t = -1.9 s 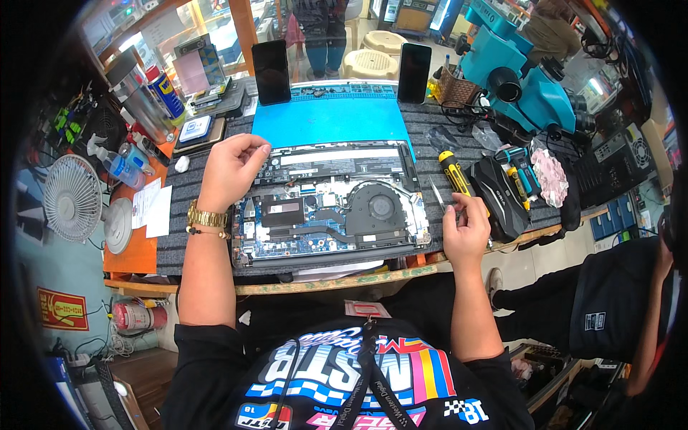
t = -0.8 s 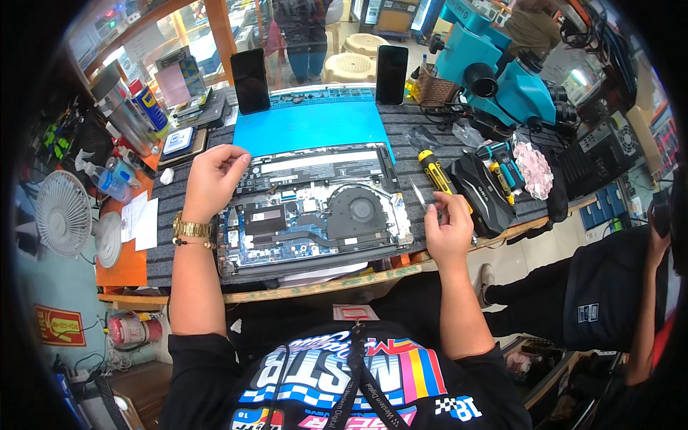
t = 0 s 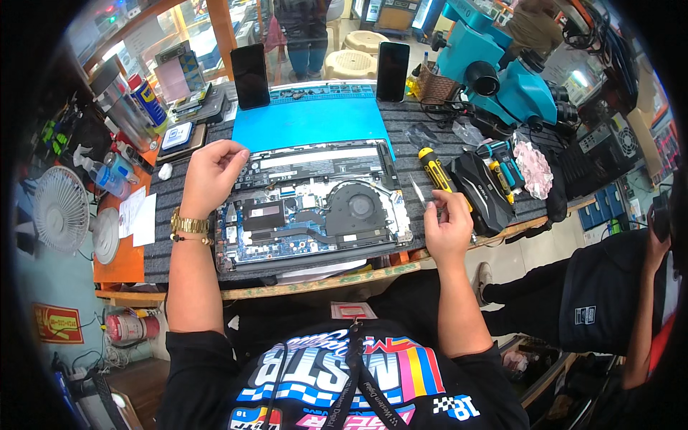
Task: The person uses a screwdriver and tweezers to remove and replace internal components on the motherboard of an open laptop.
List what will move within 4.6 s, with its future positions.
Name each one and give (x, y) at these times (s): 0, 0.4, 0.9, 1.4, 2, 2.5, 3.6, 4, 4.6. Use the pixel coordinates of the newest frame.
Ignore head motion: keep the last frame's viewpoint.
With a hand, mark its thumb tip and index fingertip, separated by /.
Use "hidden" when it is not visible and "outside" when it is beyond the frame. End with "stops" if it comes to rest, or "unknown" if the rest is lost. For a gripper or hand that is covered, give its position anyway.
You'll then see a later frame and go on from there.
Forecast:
yellow and black electric screwdriver: (440, 177) (440, 177) (440, 177) (440, 177) (440, 177) (438, 178) (527, 232) (544, 247) (536, 241)
left hand: (245, 153)/(243, 154) (247, 153)/(244, 155) (248, 154)/(246, 154) (244, 154)/(242, 155) (197, 125)/(194, 125) (226, 124)/(224, 128) (399, 253)/(399, 250) (414, 251)/(414, 248) (421, 243)/(424, 245)
right hand: (432, 206)/(436, 193) (429, 206)/(433, 193) (427, 206)/(432, 193) (427, 208)/(431, 195) (437, 206)/(444, 187) (438, 198)/(452, 179) (513, 210)/(513, 207) (541, 227)/(538, 222) (547, 224)/(536, 219)

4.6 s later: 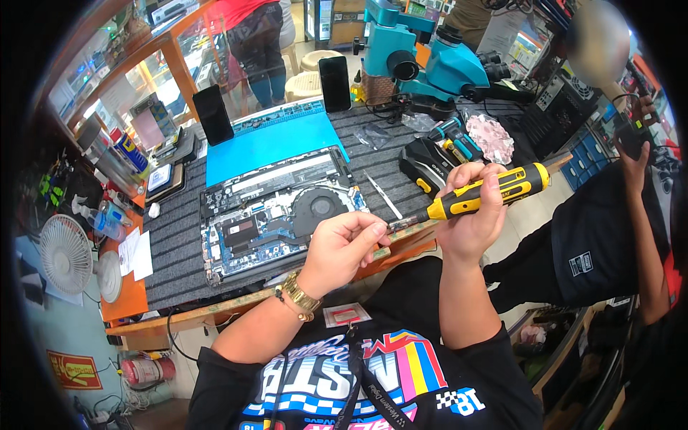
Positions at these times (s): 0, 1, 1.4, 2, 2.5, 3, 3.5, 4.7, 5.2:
yellow and black electric screwdriver: (484, 193) (457, 184) (451, 179) (416, 210) (415, 210) (438, 184) (418, 169) (402, 172) (408, 174)
left hand: (377, 225)/(384, 227) (359, 243)/(363, 229) (359, 247)/(363, 228) (363, 248)/(361, 226) stops
right hand: (491, 175)/(482, 175) (451, 169)/(453, 169) (444, 173)/(446, 169) (402, 220)/(407, 222) (404, 222)/(409, 222) (437, 187)/(437, 179) (405, 172)/(422, 154) (375, 187)/(389, 160) (380, 186)/(394, 158)

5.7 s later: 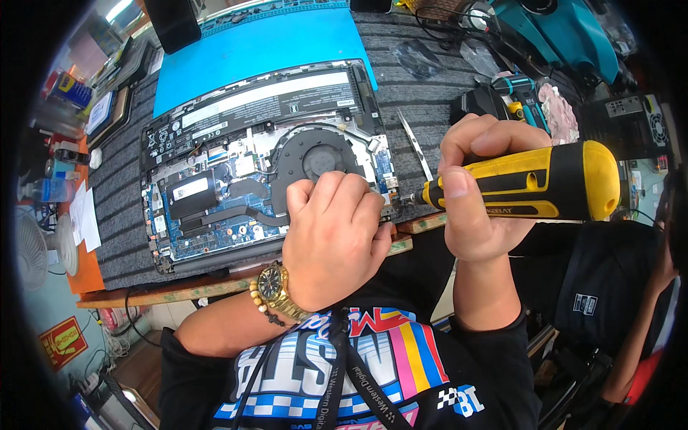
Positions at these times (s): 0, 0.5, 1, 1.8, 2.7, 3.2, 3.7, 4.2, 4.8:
yellow and black electric screwdriver: (516, 184) (519, 186) (516, 189) (513, 185) (516, 186) (518, 196) (516, 200) (515, 193) (517, 189)
right hand: (444, 176)/(487, 136) (442, 172)/(488, 137) (440, 181)/(482, 136) (426, 188)/(457, 160) (429, 196)/(451, 173) (429, 198)/(450, 171) (424, 202)/(453, 170) (429, 199)/(447, 177) (426, 195)/(446, 175)

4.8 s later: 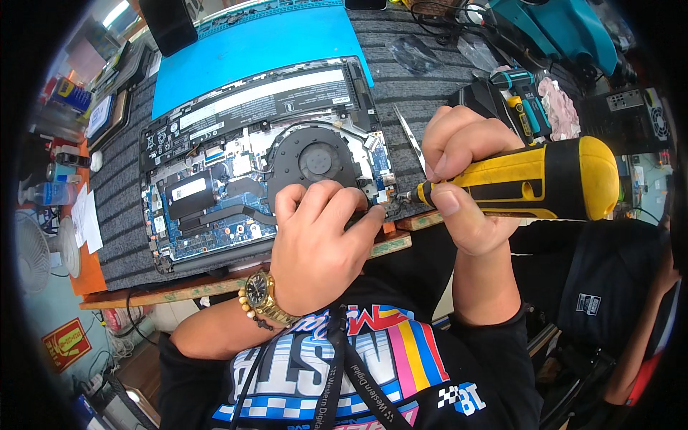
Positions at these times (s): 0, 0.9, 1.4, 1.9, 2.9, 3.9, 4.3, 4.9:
yellow and black electric screwdriver: (514, 183) (483, 162) stops
left hand: (364, 231)/(376, 214) (302, 186)/(304, 165) (271, 18)/(271, 13) (290, 10)/(302, 3) (294, 6)/(304, 0) (305, 6)/(317, 2) (304, 3)/outside (303, 0)/outside
right hand: (420, 191)/(440, 170) (485, 152)/(463, 160) (479, 161)/(458, 163) (479, 164)/(459, 166) stops

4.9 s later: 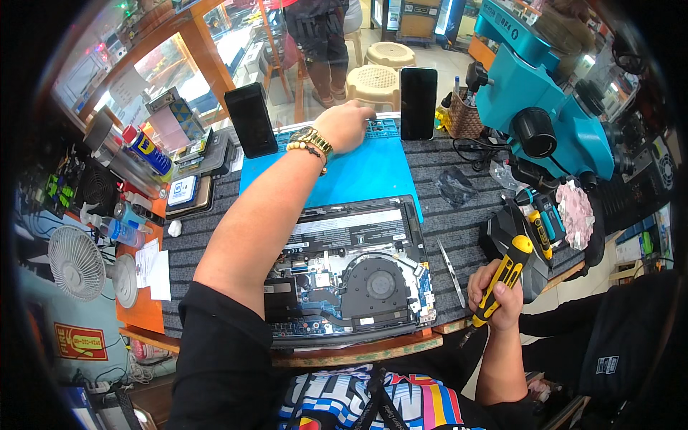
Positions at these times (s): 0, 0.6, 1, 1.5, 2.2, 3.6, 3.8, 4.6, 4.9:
left hand: (364, 122)/(372, 118) (358, 120)/(370, 119) (336, 130)/(343, 124) (323, 131)/(330, 128) (306, 127)/(309, 127) (299, 127)/(309, 129) (301, 125)/(313, 125) (295, 126)/(305, 129) (293, 126)/(303, 128)

